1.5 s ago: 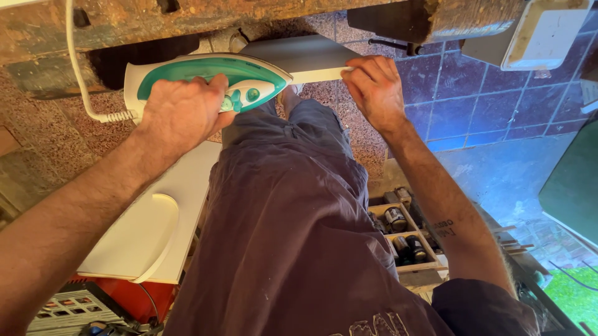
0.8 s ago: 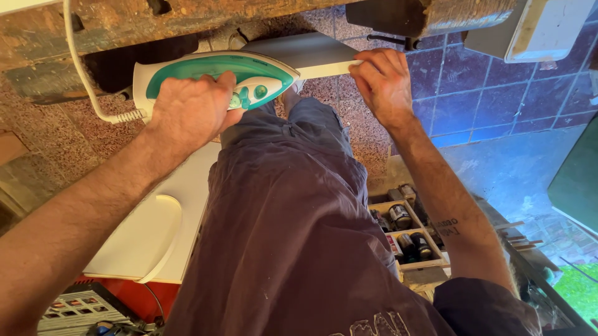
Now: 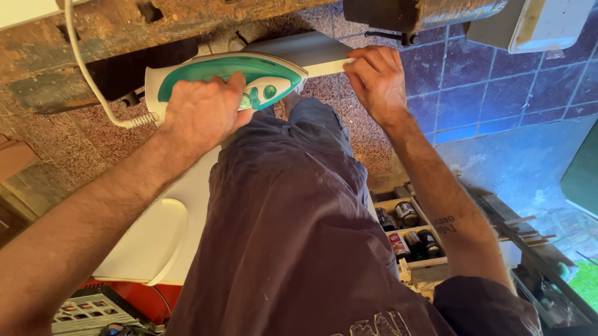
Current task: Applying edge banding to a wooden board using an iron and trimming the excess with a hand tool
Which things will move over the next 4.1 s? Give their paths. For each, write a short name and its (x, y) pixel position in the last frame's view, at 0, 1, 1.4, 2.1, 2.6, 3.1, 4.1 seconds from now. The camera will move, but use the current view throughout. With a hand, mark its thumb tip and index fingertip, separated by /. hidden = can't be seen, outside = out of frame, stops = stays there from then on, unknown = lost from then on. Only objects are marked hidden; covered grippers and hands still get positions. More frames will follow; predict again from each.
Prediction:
green and white clothes iron: (224, 87) (260, 85) (274, 86) (300, 80) (318, 81) (324, 81) (336, 77)
laminated board with white edge banding: (310, 53) (324, 49) (335, 47) (343, 45) (350, 46) (353, 45) (353, 41)
left hand: (248, 117)/(226, 93) (282, 115)/(264, 90) (293, 116)/(276, 88) (317, 110)/(305, 87) (330, 109)/(319, 82) (342, 108)/(329, 79) (353, 104)/(342, 78)
right hand: (346, 65)/(347, 70) (362, 67)/(362, 57) (360, 70)/(366, 59) (372, 74)/(379, 48) (376, 80)/(373, 58) (375, 79)/(372, 58) (372, 82)/(367, 61)

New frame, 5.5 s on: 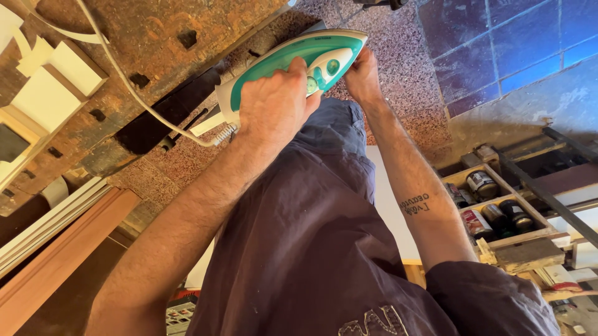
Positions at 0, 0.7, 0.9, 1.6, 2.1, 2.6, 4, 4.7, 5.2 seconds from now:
green and white clothes iron: (289, 75) (291, 73) (292, 72) (293, 71) (294, 71) (294, 72) (240, 110) (201, 130) (176, 142)
laminated board with white edge banding: (308, 28) (311, 26) (311, 26) (215, 119) (215, 120) (215, 121) (295, 56) (277, 65) (269, 70)
left hand: (319, 96)/(293, 75) (322, 94)/(296, 73) (323, 94)/(297, 73) (324, 93)/(298, 73) (323, 92)/(299, 70) (324, 91)/(298, 72) (263, 128)/(237, 112) (225, 147)/(195, 137) (200, 156)/(172, 148)
right hand: (337, 61)/(326, 53) (337, 61)/(326, 54) (338, 61)/(327, 54) (336, 58)/(327, 52) (335, 58)/(326, 57) (336, 62)/(326, 59) (331, 56)/(327, 41) (329, 56)/(321, 42) (329, 55)/(320, 42)

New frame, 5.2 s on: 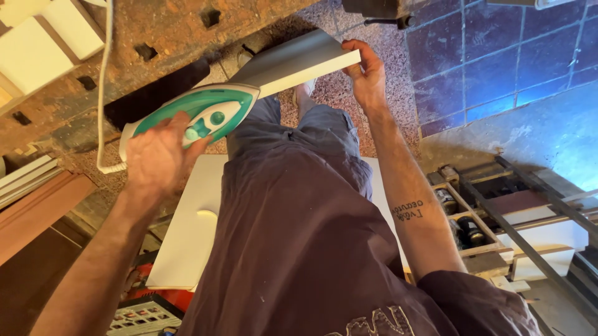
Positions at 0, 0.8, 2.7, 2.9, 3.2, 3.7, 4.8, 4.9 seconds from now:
green and white clothes iron: (189, 123) outside hidden hidden hidden hidden outside outside
laminated board with white edge banding: (288, 65) (289, 65) hidden hidden hidden hidden (322, 94) (327, 101)
wooden block with drilled holes: hidden hidden hidden hidden outside outside (402, 166) (397, 165)
left hand: (212, 141)/(182, 129) outside unknown
right hand: (348, 61)/(343, 47) (341, 66)/(340, 51) outside outside outside outside (379, 199)/(447, 160) (376, 195)/(439, 159)

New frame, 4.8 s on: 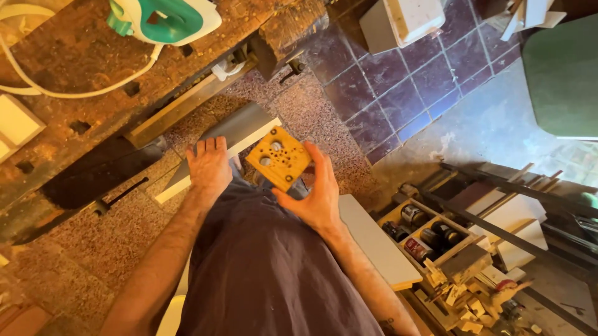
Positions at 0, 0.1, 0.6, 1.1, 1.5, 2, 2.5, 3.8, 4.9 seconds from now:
laminated board with white edge banding: (232, 138) (232, 140) (226, 122) (221, 126) (214, 133) (229, 117) (195, 143) (205, 123) (209, 133)
wooden block with drilled holes: (278, 159) (274, 159) (192, 170) (180, 170) (278, 112) (250, 128) (241, 140) (223, 144) (141, 194)
left hand: (224, 164)/(218, 141) (223, 172)/(217, 135) (212, 193)/(175, 149) (188, 189)/(166, 150) (276, 137)/(272, 89) (257, 149)/(244, 104) (243, 157)/(235, 111) (226, 165)/(217, 120) (154, 212)/(128, 171)
right hand: (273, 192)/(308, 144) (270, 189)/(302, 144) (253, 181)/(261, 139) (264, 118)/(255, 110) (271, 115)/(266, 111) (269, 120)/(263, 114) (264, 118)/(257, 115) (259, 111)/(253, 108) (262, 120)/(253, 116)

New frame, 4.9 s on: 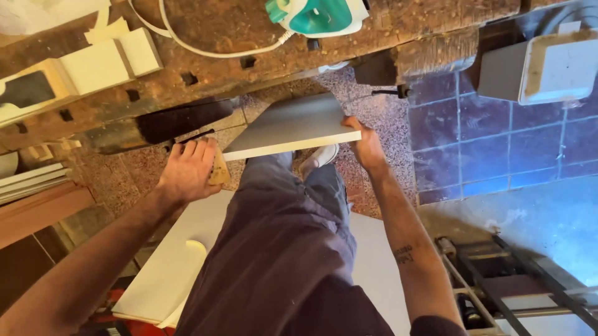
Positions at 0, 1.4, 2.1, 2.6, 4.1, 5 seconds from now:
laminated board with white edge banding: (292, 126) (277, 124) (282, 131) (287, 126) (281, 133) (260, 125)
wooden block with drilled holes: (213, 164) (196, 170) (349, 145) (236, 172) (335, 156) (92, 89)
left hand: (217, 184)/(211, 141) (205, 192)/(186, 147) (343, 162)/(359, 115) (239, 175)/(239, 157) (328, 168)/(342, 121) (89, 116)/(32, 58)
right hand: (348, 134)/(341, 127) (342, 131)/(333, 124) (354, 129)/(348, 130) (349, 133)/(337, 127) (345, 128)/(336, 123) (325, 129)/(317, 122)

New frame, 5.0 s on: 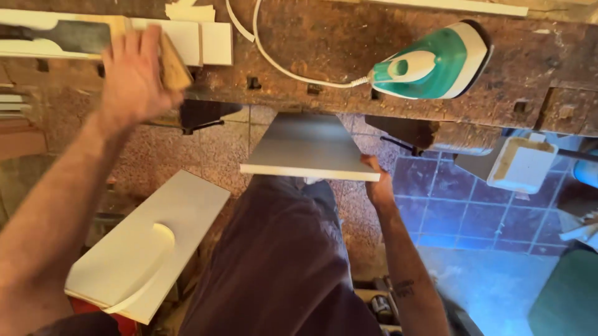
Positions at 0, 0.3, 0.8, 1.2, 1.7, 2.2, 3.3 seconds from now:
laminated board with white edge banding: (308, 147) (301, 137) (304, 137) (307, 129) (307, 130) (308, 134) (297, 125)
wooden block with drilled holes: (168, 63) (173, 41) (164, 47) stops
left hand: (182, 98)/(159, 32) (179, 70)/outside (286, 134)/(275, 124) (290, 135)/(280, 124) (290, 132)/(279, 124) (291, 132)/(280, 127) (309, 162)/(312, 127)
right hand: (367, 170)/(362, 162) (362, 164)/(358, 152) (360, 170)/(353, 152) (341, 165)/(349, 138) (331, 167)/(336, 144) (334, 161)/(338, 147) (315, 155)/(323, 121)

